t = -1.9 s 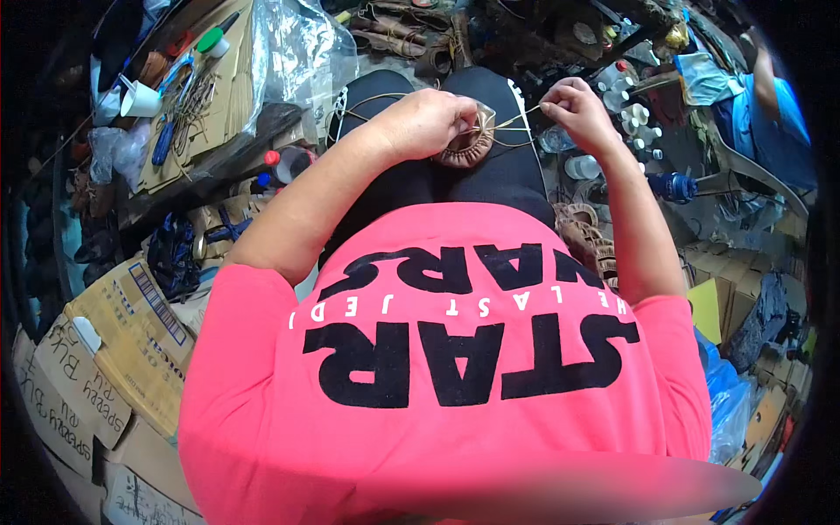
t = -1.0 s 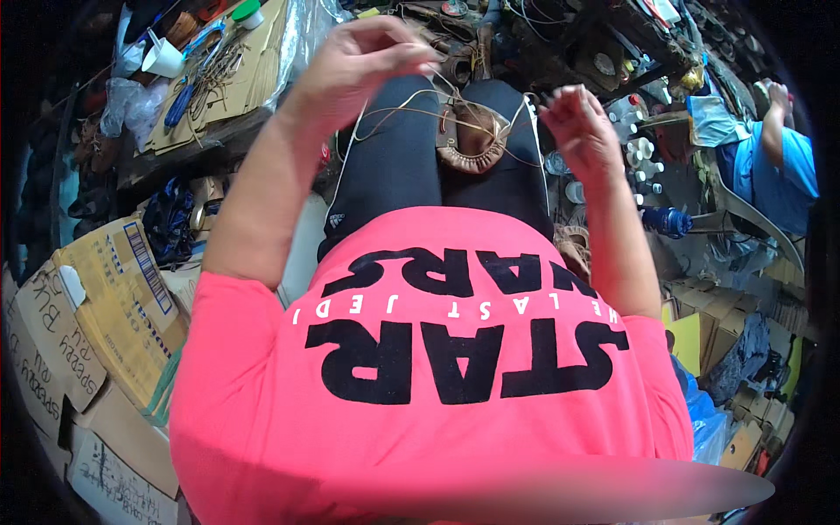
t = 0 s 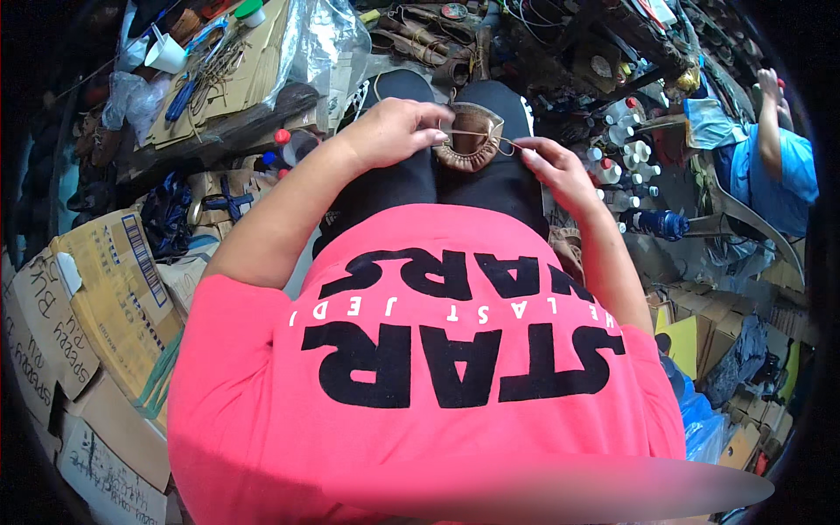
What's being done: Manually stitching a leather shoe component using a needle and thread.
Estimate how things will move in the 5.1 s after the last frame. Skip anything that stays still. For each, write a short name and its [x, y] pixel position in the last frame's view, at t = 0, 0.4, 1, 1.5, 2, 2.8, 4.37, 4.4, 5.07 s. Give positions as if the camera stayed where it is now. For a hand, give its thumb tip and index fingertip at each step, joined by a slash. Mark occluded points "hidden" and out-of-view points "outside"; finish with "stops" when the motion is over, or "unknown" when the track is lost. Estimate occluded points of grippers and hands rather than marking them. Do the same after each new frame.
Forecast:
long tan thread: [467, 133] [438, 122] [497, 137] [496, 137] [468, 140] [474, 126] [506, 146] stops
left hand: [440, 138]/[445, 122] [372, 83]/[383, 73] [488, 138]/[486, 134] [484, 140]/[496, 137] [477, 138]/[497, 133] [423, 47]/[422, 81] [492, 130]/[497, 129] stops
right hand: [523, 156]/[517, 148] [558, 149]/[549, 130] [516, 139]/[512, 132] [512, 157]/[505, 146] [503, 147]/[499, 143] [564, 107]/[560, 136] [539, 153]/[524, 138] [537, 152]/[521, 136] [527, 149]/[511, 136]

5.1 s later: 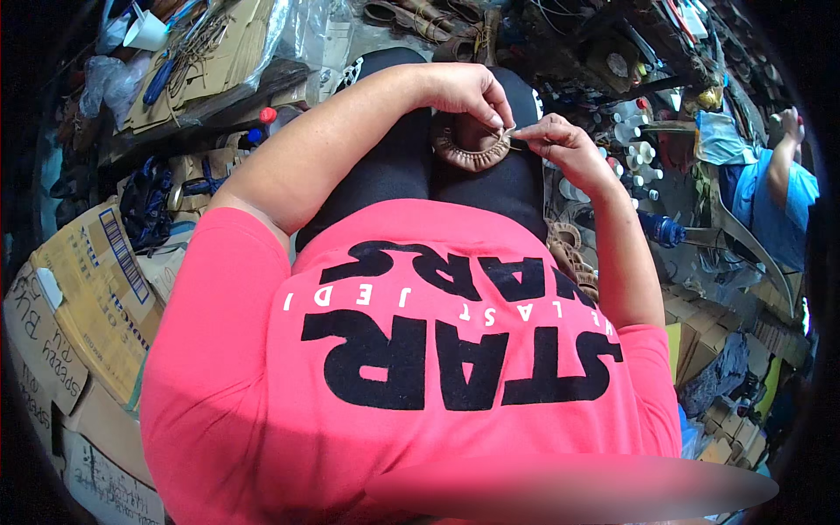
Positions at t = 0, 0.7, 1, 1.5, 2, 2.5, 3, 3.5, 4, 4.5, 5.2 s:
long tan thread: [509, 144] [478, 138] [483, 132] [484, 133] [496, 135] [392, 98] [499, 135] [519, 138] [527, 129] [492, 126] [435, 92]
metal sewing needle: [509, 133] [501, 139] [502, 137] [502, 137] [502, 136] [502, 140] [528, 139] [547, 120] hidden hidden hidden
left hand: [496, 131]/[505, 127] [444, 130]/[463, 124] [459, 127]/[474, 120] [456, 128]/[473, 125] [469, 132]/[486, 127] [483, 140]/[487, 132] [477, 130]/[479, 124] [482, 133]/[478, 126] [483, 135]/[482, 127] [462, 131]/[463, 125] [500, 175]/[496, 192]
right hand: [532, 148]/[517, 132] [522, 164]/[509, 145] [524, 156]/[509, 140] [530, 153]/[508, 139] [522, 157]/[505, 137] [507, 144]/[505, 139] [522, 154]/[523, 148] [560, 120]/[560, 113] [573, 136]/[578, 132] [521, 144]/[515, 139] [576, 88]/[542, 111]

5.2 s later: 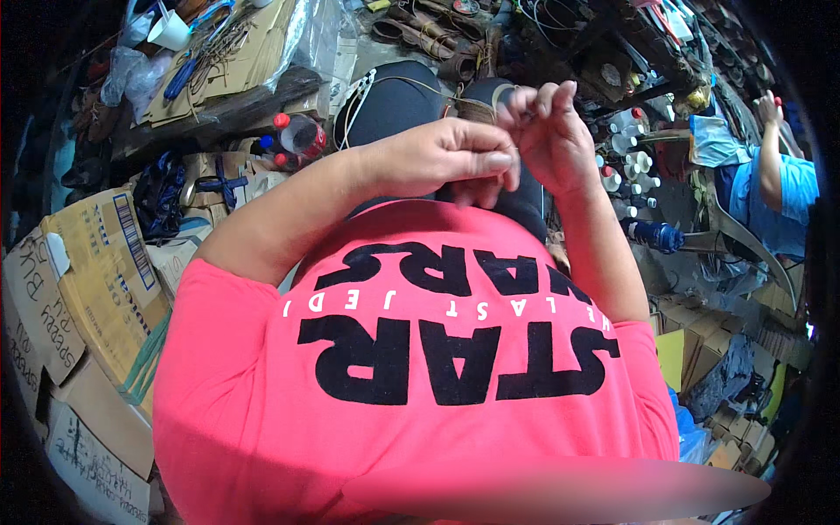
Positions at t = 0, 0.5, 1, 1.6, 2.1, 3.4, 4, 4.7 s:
brown leather shoe upper: [478, 110] [478, 110] [470, 141] [469, 142] [466, 148] [466, 116] stops
long tan thread: [440, 93] [459, 119] [513, 137] [499, 133] [507, 155] [459, 119] [442, 179] [423, 90]
right hand: [567, 89]/[537, 111] [675, 256]/[677, 253] [528, 131]/[521, 124] [513, 149]/[508, 140] [522, 149]/[505, 144] [567, 104]/[560, 114] [578, 209]/[580, 192] unknown

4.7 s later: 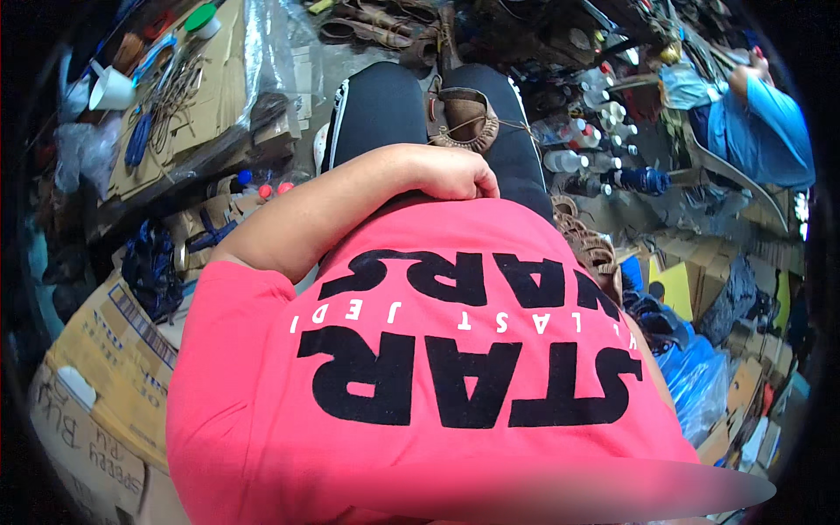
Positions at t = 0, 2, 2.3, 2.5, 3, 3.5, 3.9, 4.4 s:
left hand: [478, 200]/[491, 201] [479, 197]/[468, 211] [481, 200]/[474, 213] [434, 192]/[426, 199] [363, 207]/[353, 214] [308, 273]/[312, 284] [333, 200]/[329, 195] [419, 181]/[428, 172]

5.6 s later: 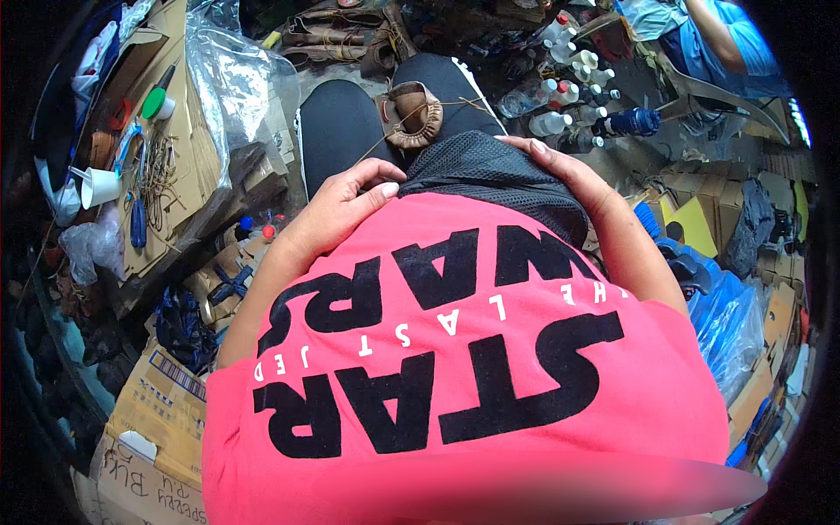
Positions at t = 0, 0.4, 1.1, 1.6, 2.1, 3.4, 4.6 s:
left hand: [395, 189]/[402, 182] [395, 190]/[401, 183] [386, 190]/[396, 181] [340, 214]/[341, 204] [322, 243]/[329, 246] [354, 226]/[353, 217] [415, 159]/[409, 135]
right hand: [536, 141]/[498, 142] [521, 159]/[495, 140] [522, 174]/[515, 165] [503, 130]/[495, 122] [560, 212]/[555, 183] [597, 288]/[591, 282] [433, 112]/[432, 93]

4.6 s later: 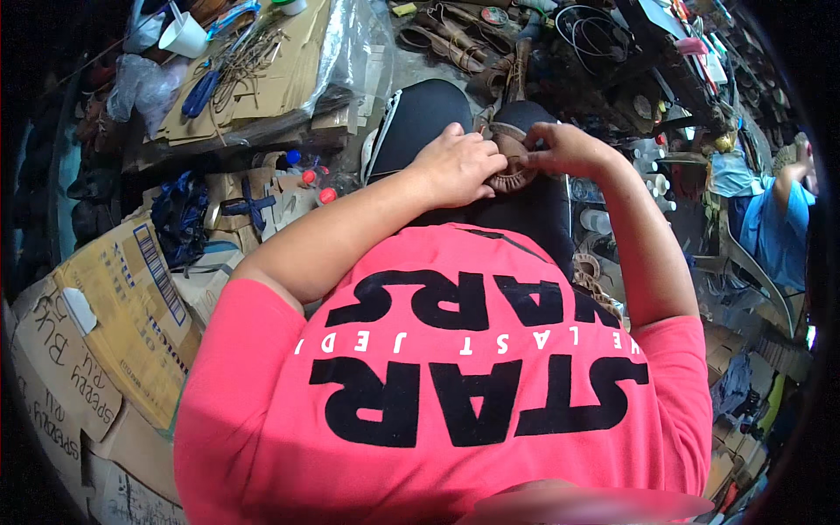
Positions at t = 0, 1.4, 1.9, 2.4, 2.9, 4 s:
long tan thread: [391, 173] [391, 173] [391, 173] [391, 173] [481, 172] [479, 175]
left hand: [487, 192]/[494, 168] [148, 143]/[212, 108] unknown
right hand: [525, 161]/[531, 144] [540, 162]/[547, 159] [539, 161]/[545, 157] [553, 181]/[567, 186] [574, 191]/[569, 178] [567, 196]/[561, 182]

